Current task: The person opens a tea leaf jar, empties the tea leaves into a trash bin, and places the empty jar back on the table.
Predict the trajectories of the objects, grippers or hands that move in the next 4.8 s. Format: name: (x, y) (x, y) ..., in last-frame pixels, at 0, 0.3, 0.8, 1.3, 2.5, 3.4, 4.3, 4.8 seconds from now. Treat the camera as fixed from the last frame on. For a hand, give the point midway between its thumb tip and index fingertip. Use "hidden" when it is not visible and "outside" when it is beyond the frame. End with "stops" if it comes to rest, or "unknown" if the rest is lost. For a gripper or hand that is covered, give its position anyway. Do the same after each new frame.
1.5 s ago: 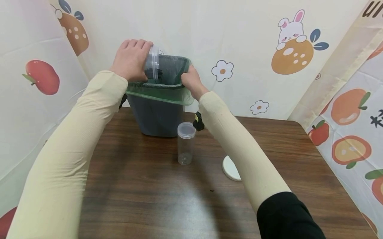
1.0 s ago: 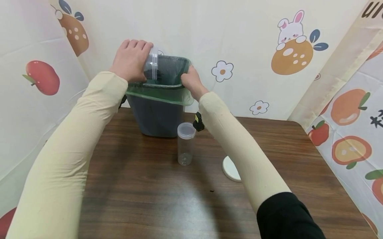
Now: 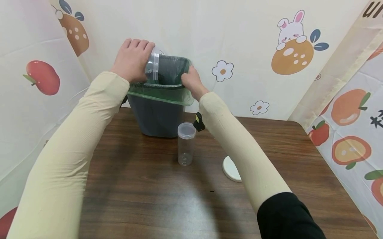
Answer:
wide clear plastic jar: (150, 63) (150, 64) (150, 64) (152, 65) (159, 64) (152, 58) (167, 59) (182, 73)
left hand: (149, 61) (148, 61) (149, 60) (152, 60) (161, 64) (151, 54) (166, 54) (183, 69)
right hand: (185, 70) (185, 69) (186, 68) (185, 69) (183, 70) (192, 59) (208, 75) (215, 97)

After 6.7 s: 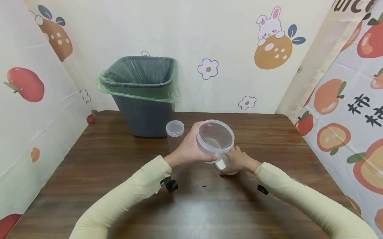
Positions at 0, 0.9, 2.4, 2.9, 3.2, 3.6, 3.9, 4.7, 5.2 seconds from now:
wide clear plastic jar: (214, 141) (212, 149) (207, 147) (209, 151) (208, 152) (207, 151) (206, 151) (208, 153) (206, 161)
round white jar lid: (226, 164) (229, 135) (209, 141) (211, 146) (211, 148) (211, 146) (211, 146) (213, 148) (216, 152)
left hand: (213, 140) (211, 149) (208, 145) (208, 149) (209, 150) (208, 149) (207, 149) (209, 151) (210, 159)
right hand: (220, 161) (227, 138) (205, 140) (208, 146) (212, 151) (210, 148) (209, 148) (216, 155) (219, 159)

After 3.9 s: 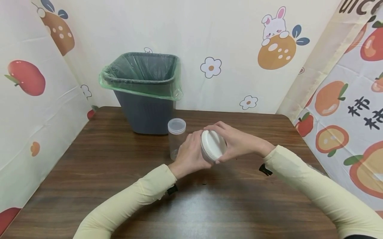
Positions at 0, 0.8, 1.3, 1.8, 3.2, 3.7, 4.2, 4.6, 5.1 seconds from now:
wide clear plastic jar: (208, 149) (210, 152) (208, 160) (208, 161) (209, 153) stops
round white jar lid: (214, 145) (216, 148) (219, 152) (218, 153) (215, 148) (216, 149) (216, 149) (213, 149) (211, 148)
left hand: (208, 148) (211, 149) (212, 157) (210, 158) (210, 151) stops
right hand: (211, 147) (217, 154) (221, 158) (222, 158) (215, 150) (215, 151) (215, 151) (213, 150) (210, 149)

